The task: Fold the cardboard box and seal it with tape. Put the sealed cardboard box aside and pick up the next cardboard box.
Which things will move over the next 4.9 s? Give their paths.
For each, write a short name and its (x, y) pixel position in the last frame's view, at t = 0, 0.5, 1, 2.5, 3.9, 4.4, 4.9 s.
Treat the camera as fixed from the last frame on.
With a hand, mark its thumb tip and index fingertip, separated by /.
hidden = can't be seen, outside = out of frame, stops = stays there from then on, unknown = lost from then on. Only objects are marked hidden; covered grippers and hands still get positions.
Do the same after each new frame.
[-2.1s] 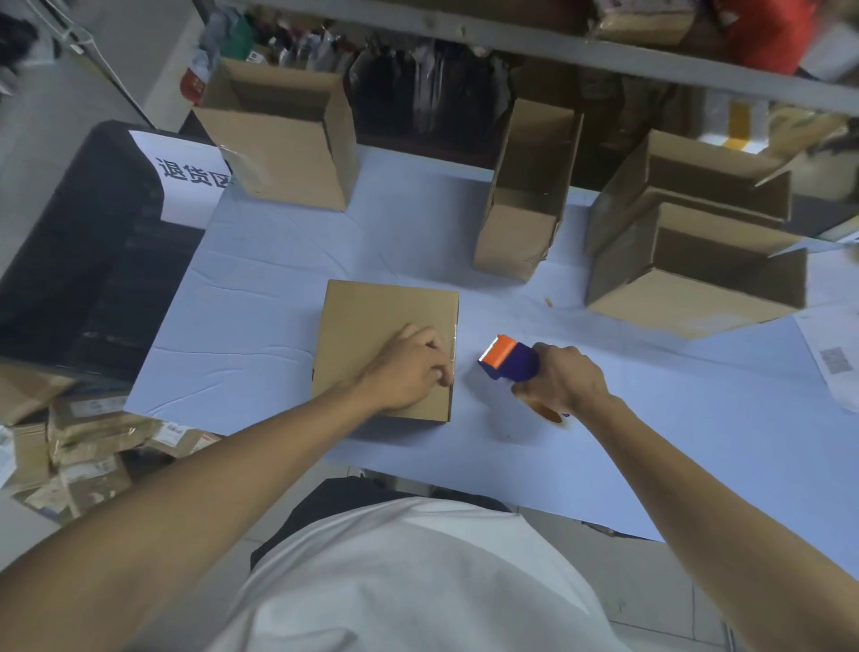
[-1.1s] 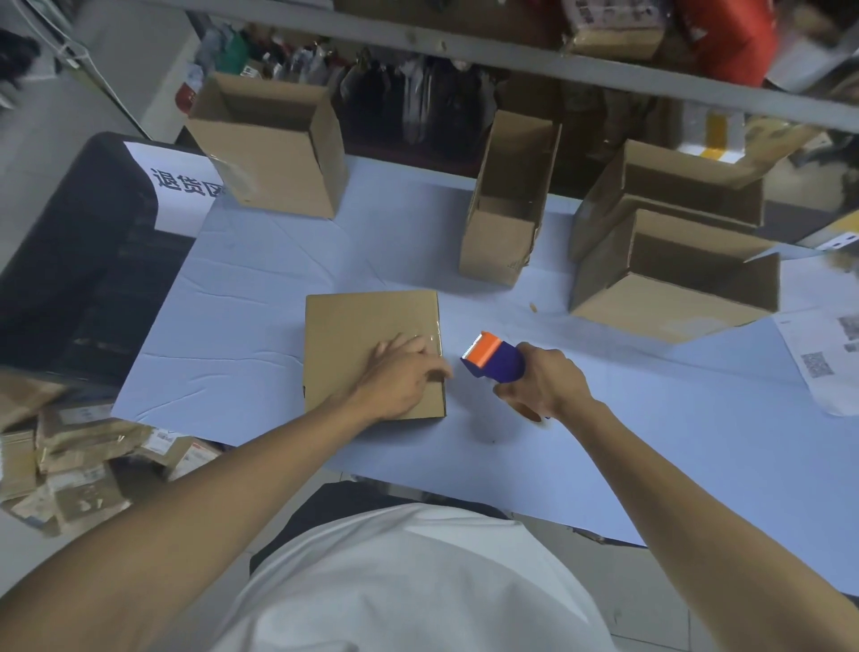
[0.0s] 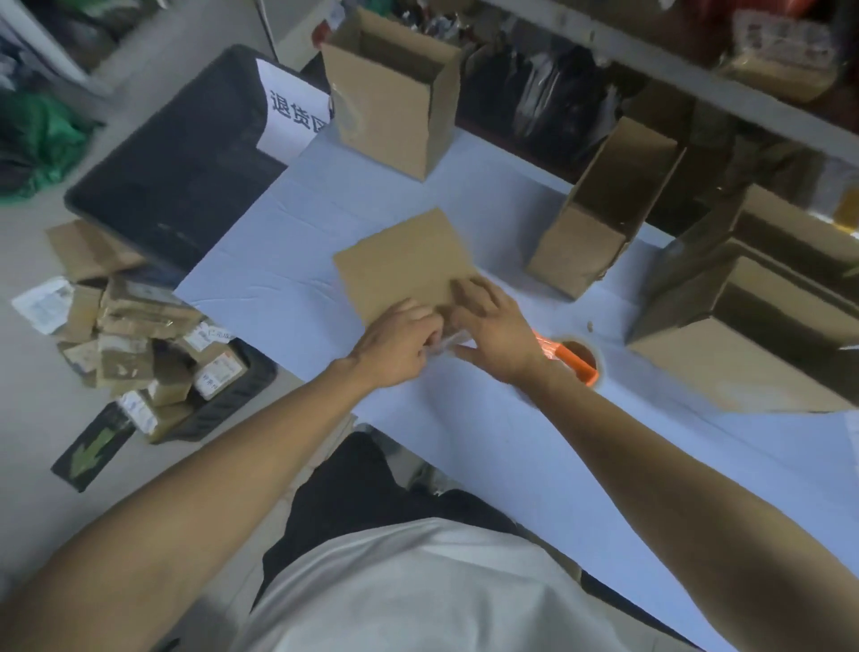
brown cardboard box: (409, 278) (406, 275) (406, 276) (407, 240) (326, 154) stops
brown cardboard box: (607, 208) (607, 208) (607, 208) (607, 208) (606, 202) (594, 195) (429, 273)
left hand: (415, 351)/(425, 343) (412, 338)/(386, 331) (407, 339)/(391, 345) (348, 234)/(322, 164) (573, 244)/(609, 194) (594, 224)/(595, 130) (420, 223)/(401, 233)
right hand: (455, 350)/(451, 315) (423, 333)/(440, 310) (435, 334)/(440, 307) (416, 262)/(470, 199) (591, 253)/(658, 246) (629, 237)/(622, 219) (466, 314)/(458, 293)

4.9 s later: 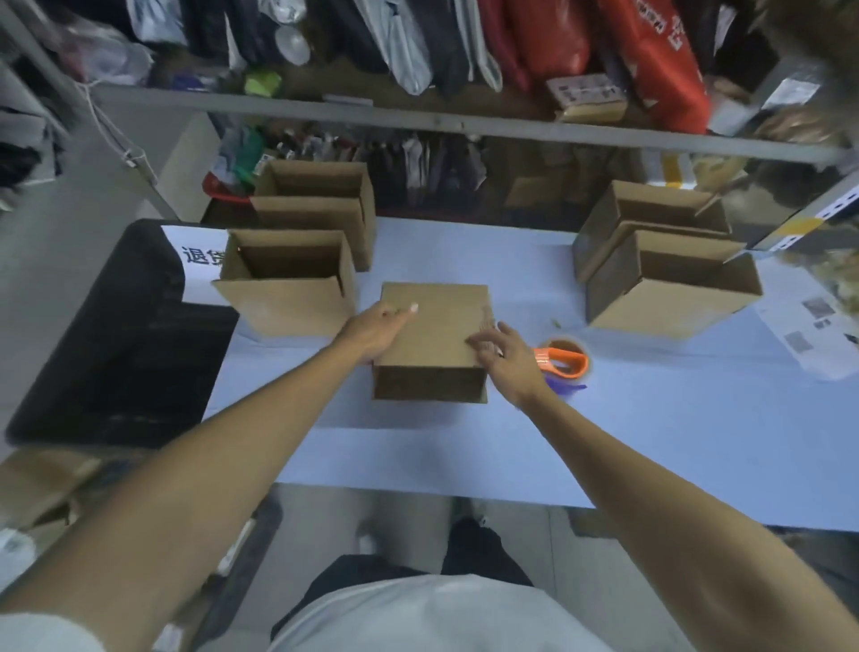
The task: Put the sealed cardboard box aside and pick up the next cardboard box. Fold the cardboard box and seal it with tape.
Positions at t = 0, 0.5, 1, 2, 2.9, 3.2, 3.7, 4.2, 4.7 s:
brown cardboard box: (432, 339) (428, 383) (459, 364) stops
orange and blue tape dispenser: (558, 366) (558, 366) (551, 359) (564, 352) (561, 352) (565, 352) (577, 356) (581, 358) (566, 367)
left hand: (415, 303)/(394, 318) (429, 413)/(403, 344) (464, 384)/(435, 333) (521, 354)/(541, 340) (522, 368)/(534, 356) (522, 352)/(522, 340) (540, 362)/(539, 354) (537, 349)/(539, 354) (524, 351)/(524, 357)
right hand: (482, 356)/(466, 343) (480, 409)/(488, 384) (550, 380)/(548, 351) (566, 377)/(567, 332) (556, 374)/(561, 336) (560, 376)/(562, 333) (573, 384)/(573, 331) (578, 388)/(576, 334) (581, 391)/(567, 353)

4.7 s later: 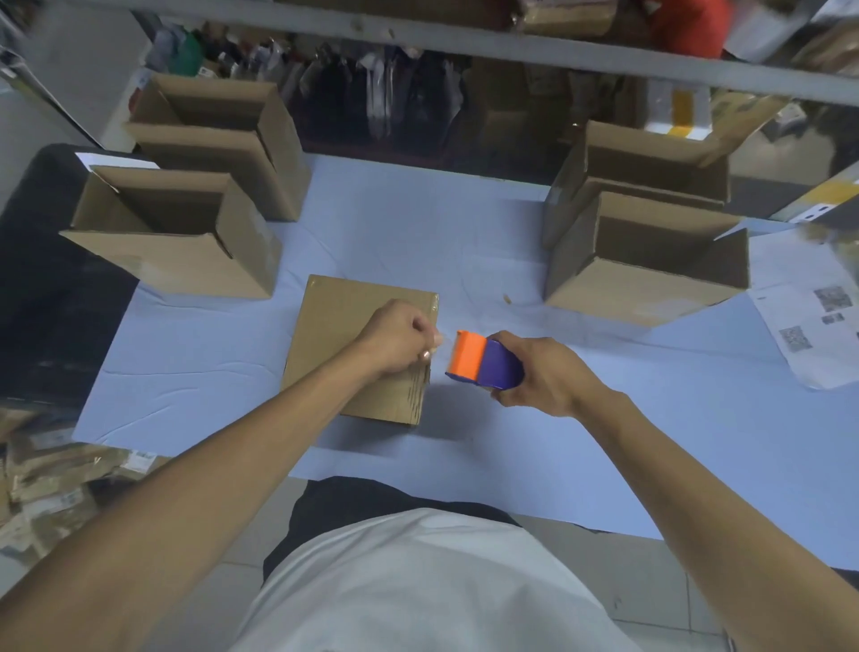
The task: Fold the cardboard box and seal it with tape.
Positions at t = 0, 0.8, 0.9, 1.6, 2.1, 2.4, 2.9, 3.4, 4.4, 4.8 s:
brown cardboard box: (361, 348) (362, 348) (360, 347) (358, 344) (351, 344) (351, 344) (351, 344) (351, 344) (351, 344) (343, 344)
orange and blue tape dispenser: (487, 362) (487, 351) (481, 349) (473, 348) (456, 353) (437, 347) (432, 347) (430, 346) (447, 386) (472, 349)
left hand: (435, 340)/(429, 350) (390, 332)/(381, 340) (387, 329)/(364, 325) (413, 350)/(424, 362) (437, 337)/(439, 345) (421, 323)/(435, 342) (425, 334)/(425, 342) (413, 344)/(412, 351) (394, 359)/(421, 363) (422, 382)/(409, 352)
right hand: (495, 394)/(487, 345) (504, 388)/(500, 349) (499, 385)/(497, 349) (483, 371)/(493, 348) (480, 388)/(478, 336) (469, 383)/(466, 325) (461, 386)/(458, 328) (460, 384)/(457, 332) (457, 404)/(471, 380) (483, 371)/(484, 339)

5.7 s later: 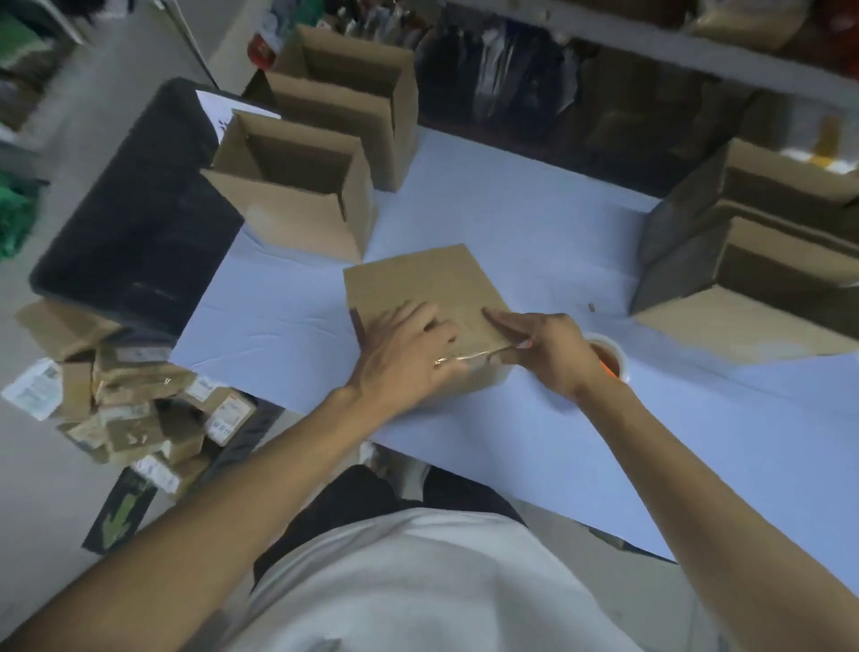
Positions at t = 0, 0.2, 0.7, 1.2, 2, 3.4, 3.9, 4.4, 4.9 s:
brown cardboard box: (427, 320) (450, 350) (444, 346) (441, 346) (431, 344) (432, 387) (455, 350) (437, 347) (476, 225)
left hand: (462, 364)/(447, 343) (457, 320)/(451, 321) (432, 294)/(423, 301) (446, 295)/(444, 297) (466, 383)/(492, 285) (445, 317)/(445, 315) (421, 285)/(424, 289) (395, 300)/(407, 291) (435, 194)/(427, 172)
right hand: (491, 359)/(487, 309) (494, 341)/(500, 312) (468, 305)/(467, 301) (471, 300)/(465, 300) (513, 294)/(508, 282) (469, 325)/(465, 326) (476, 325)/(498, 283) (470, 351)/(503, 339) (524, 235)/(560, 199)

